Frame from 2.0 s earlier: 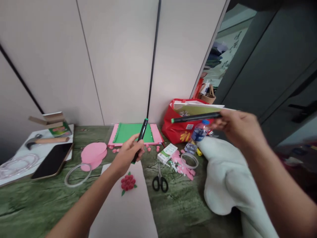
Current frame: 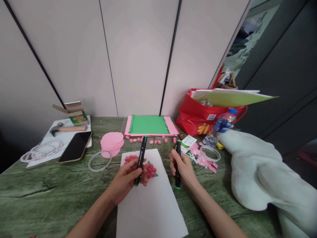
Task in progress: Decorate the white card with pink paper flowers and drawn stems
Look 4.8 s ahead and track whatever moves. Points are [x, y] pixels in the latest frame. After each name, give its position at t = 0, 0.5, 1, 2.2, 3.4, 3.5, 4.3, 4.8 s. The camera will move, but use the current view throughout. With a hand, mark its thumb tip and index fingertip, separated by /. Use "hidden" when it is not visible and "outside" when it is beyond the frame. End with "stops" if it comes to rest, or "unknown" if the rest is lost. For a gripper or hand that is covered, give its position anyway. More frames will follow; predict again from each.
black marker with green ends: [141, 161] [145, 166] [159, 164] [169, 169] [218, 142] [234, 145] outside [227, 163]
black marker with green ends: [178, 163] [171, 158] [190, 161] stops
small white and green box: [188, 143] [188, 143] [188, 143] [188, 143] [197, 141] [206, 143] hidden hidden
black marker cap: hidden hidden hidden [152, 183] [144, 194] [145, 193] [158, 191] [138, 181]
left hand: [144, 168]/[147, 162] [146, 171]/[152, 165] [155, 182]/[154, 184] [161, 186]/[159, 161] [160, 190]/[160, 174] [161, 190]/[160, 174] [175, 190]/[175, 180] [153, 177]/[156, 172]
right hand: [171, 151]/[171, 159] [170, 158]/[170, 154] [158, 168]/[158, 163] [168, 161]/[167, 167] [208, 153]/[217, 151] [218, 159]/[229, 154] outside [224, 167]/[221, 165]

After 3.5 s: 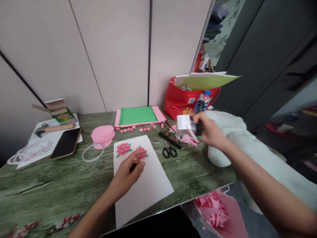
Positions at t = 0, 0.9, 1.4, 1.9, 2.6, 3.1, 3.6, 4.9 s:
black marker with green ends: [200, 118] [230, 234] [202, 137] [191, 139] [162, 162] [167, 160] [165, 163] [172, 171]
pink paper petal: hidden hidden hidden hidden [151, 171] [149, 174] [149, 175] [172, 146]
black marker cap: [133, 167] [143, 163] [126, 159] [113, 173] hidden hidden hidden [133, 190]
left hand: [146, 162]/[146, 152] [157, 159]/[158, 154] [138, 153]/[142, 150] [121, 166]/[124, 159] [134, 195]/[141, 184] [140, 190]/[150, 182] [140, 192]/[150, 182] [143, 193]/[143, 183]
right hand: [190, 131]/[198, 125] [216, 227]/[217, 229] [201, 140]/[198, 139] [194, 143]/[190, 142] [151, 165]/[160, 161] [155, 160]/[152, 156] [156, 161]/[156, 170] [168, 164]/[155, 170]

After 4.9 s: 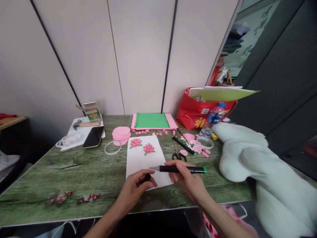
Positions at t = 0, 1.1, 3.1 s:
black marker with green ends: [181, 169] [159, 148] [174, 140]
red tote bag: [199, 111] [199, 111] [195, 106]
black marker cap: [146, 178] [146, 151] hidden
left hand: [154, 182]/[154, 175] [146, 152]/[150, 152] [195, 114]/[197, 113]
right hand: [177, 161]/[165, 166] [149, 147]/[148, 144] unknown

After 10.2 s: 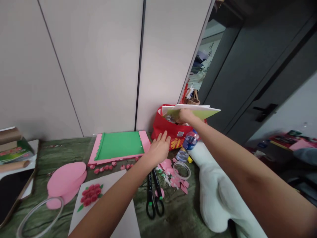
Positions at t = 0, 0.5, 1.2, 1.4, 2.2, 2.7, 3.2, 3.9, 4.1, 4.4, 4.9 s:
black marker with brown ends: hidden [119, 214] outside outside [173, 219] [196, 225] [170, 160] [160, 195] outside [145, 227] outside
pair of white markers: hidden [145, 197] [105, 229] [105, 235] outside outside outside outside outside outside outside
overlapping pink paper petals: hidden hidden hidden hidden hidden hidden hidden [147, 203] outside outside outside
light green and white sheets: [194, 112] [194, 123] stops
red tote bag: [173, 132] [174, 139] stops
left hand: [167, 149]/[172, 138] [130, 184]/[151, 185] [103, 226]/[110, 207] [109, 230]/[116, 209] outside/[128, 236] [144, 233]/[145, 222] [111, 237]/[115, 230] outside outside outside outside
right hand: [177, 120]/[180, 119] outside/[140, 231] outside/[122, 225] outside [174, 206]/[171, 189] [174, 208]/[169, 203] [171, 164]/[167, 163] [150, 205]/[154, 197] outside [142, 220]/[127, 215] outside

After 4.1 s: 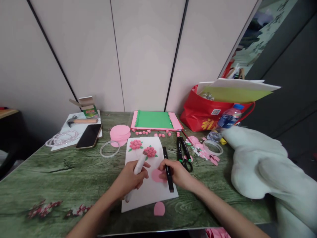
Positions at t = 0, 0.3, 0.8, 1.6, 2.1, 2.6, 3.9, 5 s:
black marker with brown ends: [168, 170] [178, 158] [169, 221] [189, 169] [184, 156] [185, 156] [189, 168] [182, 171]
pair of white markers: [136, 173] [140, 166] [137, 161] [153, 172] [162, 180] [145, 196] [146, 198] [142, 179]
pink paper petal: [159, 209] [158, 222] [161, 228] hidden hidden hidden hidden hidden
left hand: [148, 172]/[149, 168] [149, 164]/[149, 165] [145, 162]/[145, 162] [162, 174]/[164, 169] [159, 174]/[164, 173] [140, 199]/[154, 191] [140, 200]/[155, 191] [141, 179]/[150, 173]
right hand: [160, 176]/[162, 172] [177, 152]/[163, 151] outside/[158, 226] [183, 160]/[166, 166] [182, 145]/[180, 155] [178, 151]/[172, 154] [182, 166]/[178, 164] [178, 168]/[174, 167]

